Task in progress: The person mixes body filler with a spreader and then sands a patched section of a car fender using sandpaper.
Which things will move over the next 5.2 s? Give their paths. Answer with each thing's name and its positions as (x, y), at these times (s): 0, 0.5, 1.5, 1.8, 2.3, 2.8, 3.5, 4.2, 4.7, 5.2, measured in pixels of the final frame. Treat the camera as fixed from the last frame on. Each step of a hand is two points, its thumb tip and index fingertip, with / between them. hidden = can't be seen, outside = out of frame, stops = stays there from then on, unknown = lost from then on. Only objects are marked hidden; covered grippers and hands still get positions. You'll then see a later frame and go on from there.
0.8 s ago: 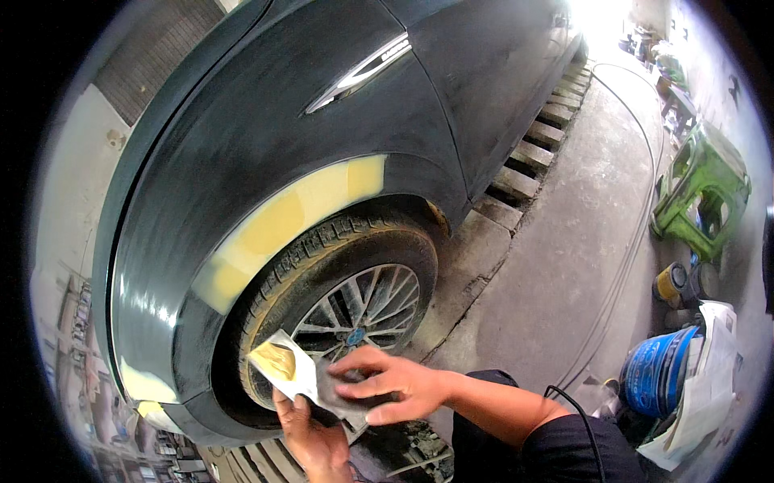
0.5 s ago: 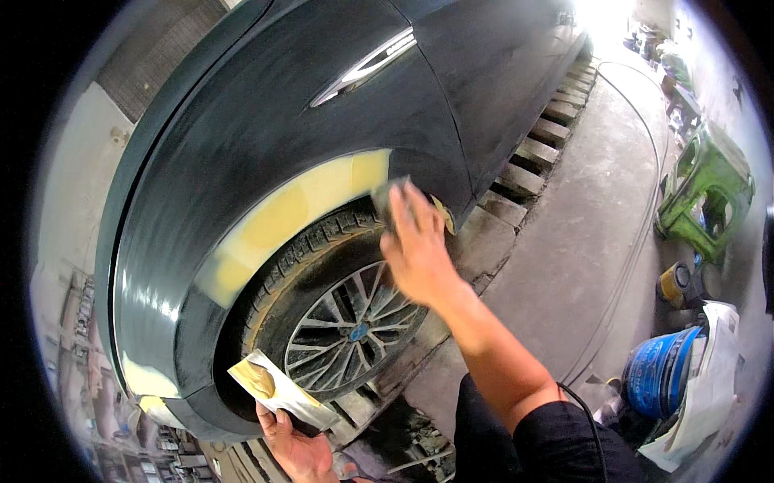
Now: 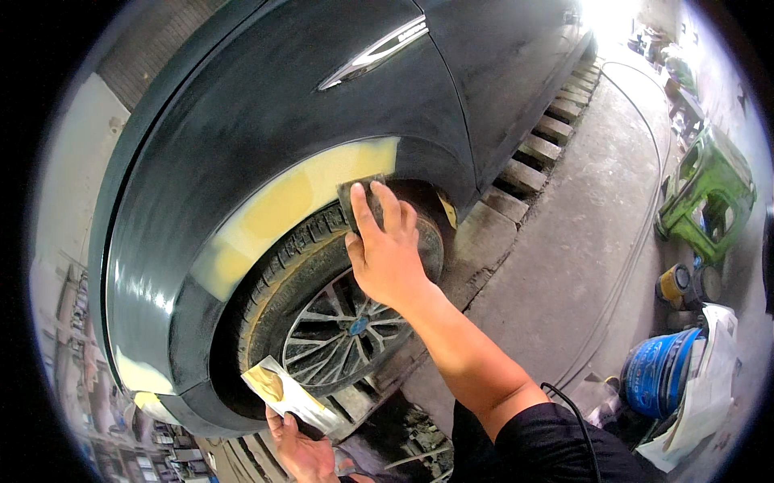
metal plate with yellow body filler: (289, 396) (292, 403) (293, 405) (291, 407) (282, 365) (289, 391) (288, 396) (287, 400) (290, 392) (305, 393)
gray rectangular filler spreader: (364, 203) (385, 180) (384, 206) (388, 188) (391, 174) (394, 159) (418, 160) (399, 200) (329, 321) (395, 382)
left hand: (288, 417)/(269, 394) (287, 422)/(269, 401) (292, 426)/(273, 403) (290, 425)/(270, 403) (299, 398)/(281, 369) (290, 414)/(269, 390) (287, 417)/(268, 394) (286, 421)/(267, 397) (293, 412)/(275, 386) (296, 409)/(290, 383)
right hand: (356, 241)/(358, 192) (373, 210)/(384, 164) (376, 240)/(385, 192) (373, 214)/(388, 172) (379, 419)/(343, 387) (387, 197)/(398, 147) (411, 187)/(423, 145) (390, 230)/(402, 185) (350, 364)/(327, 314) (409, 385)/(391, 377)

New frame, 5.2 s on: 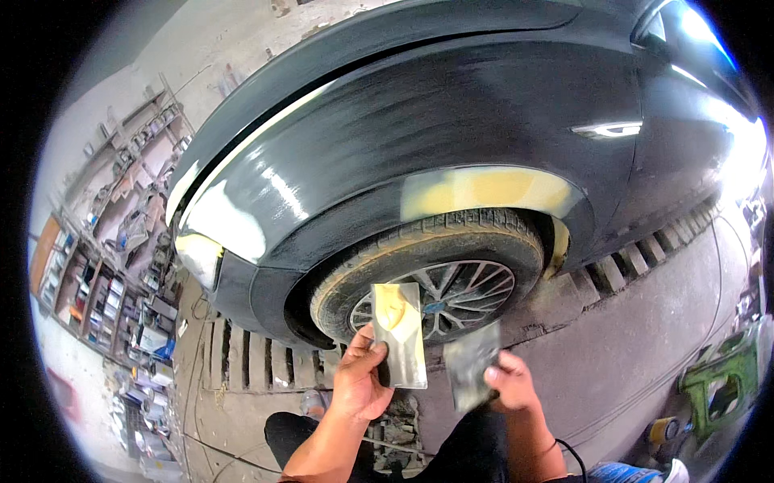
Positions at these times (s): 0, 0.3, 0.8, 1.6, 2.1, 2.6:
metal plate with yellow body filler: (398, 334) (415, 344) (400, 332) (399, 350) (367, 331) (343, 363)
gray rectangular filler spreader: (472, 367) (460, 361) (444, 378) (437, 341) (407, 317) (416, 331)
left hand: (382, 343)/(387, 318) (397, 353)/(402, 330) (386, 371)/(387, 333) (373, 366)/(372, 336) (363, 359)/(347, 322) (337, 382)/(325, 351)
right hand: (485, 374)/(467, 362) (457, 349)/(449, 335) (445, 367)/(454, 342) (451, 347)/(429, 323) (417, 360)/(401, 332) (430, 349)/(418, 310)

